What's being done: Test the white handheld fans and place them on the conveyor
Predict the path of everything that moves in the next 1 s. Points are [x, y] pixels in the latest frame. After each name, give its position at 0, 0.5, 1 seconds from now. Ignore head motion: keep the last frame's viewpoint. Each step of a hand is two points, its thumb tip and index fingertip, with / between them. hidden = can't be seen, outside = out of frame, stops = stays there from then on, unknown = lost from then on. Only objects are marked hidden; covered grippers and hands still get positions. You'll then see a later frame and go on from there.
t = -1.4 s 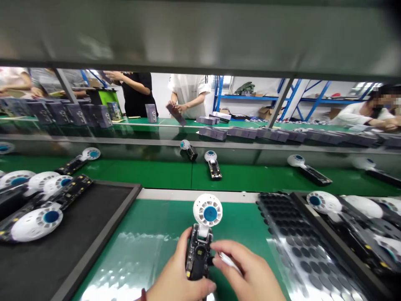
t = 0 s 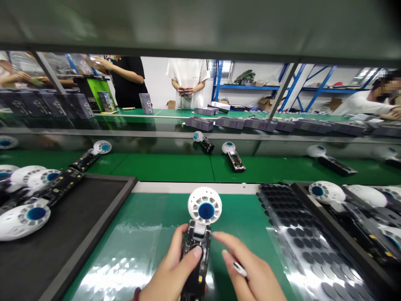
white charging cable: [240, 269] [228, 267] [216, 265]

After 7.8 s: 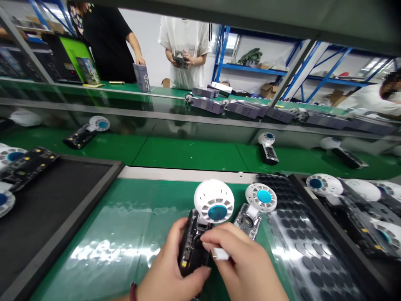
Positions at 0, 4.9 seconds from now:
white handheld fan: [202, 230] [237, 135]
white handheld fan: [253, 213] [276, 225]
left hand: [201, 265]/[192, 220] [248, 268]/[267, 242]

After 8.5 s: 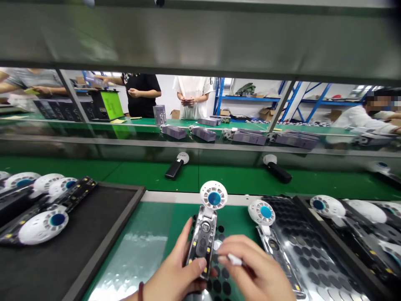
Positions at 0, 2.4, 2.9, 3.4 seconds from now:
white handheld fan: [206, 230] [198, 238] [191, 235] [179, 223]
white charging cable: [234, 260] hidden hidden [245, 233]
left hand: [208, 255]/[193, 223] [197, 248]/[197, 224] [196, 240]/[191, 222] [179, 204]/[192, 219]

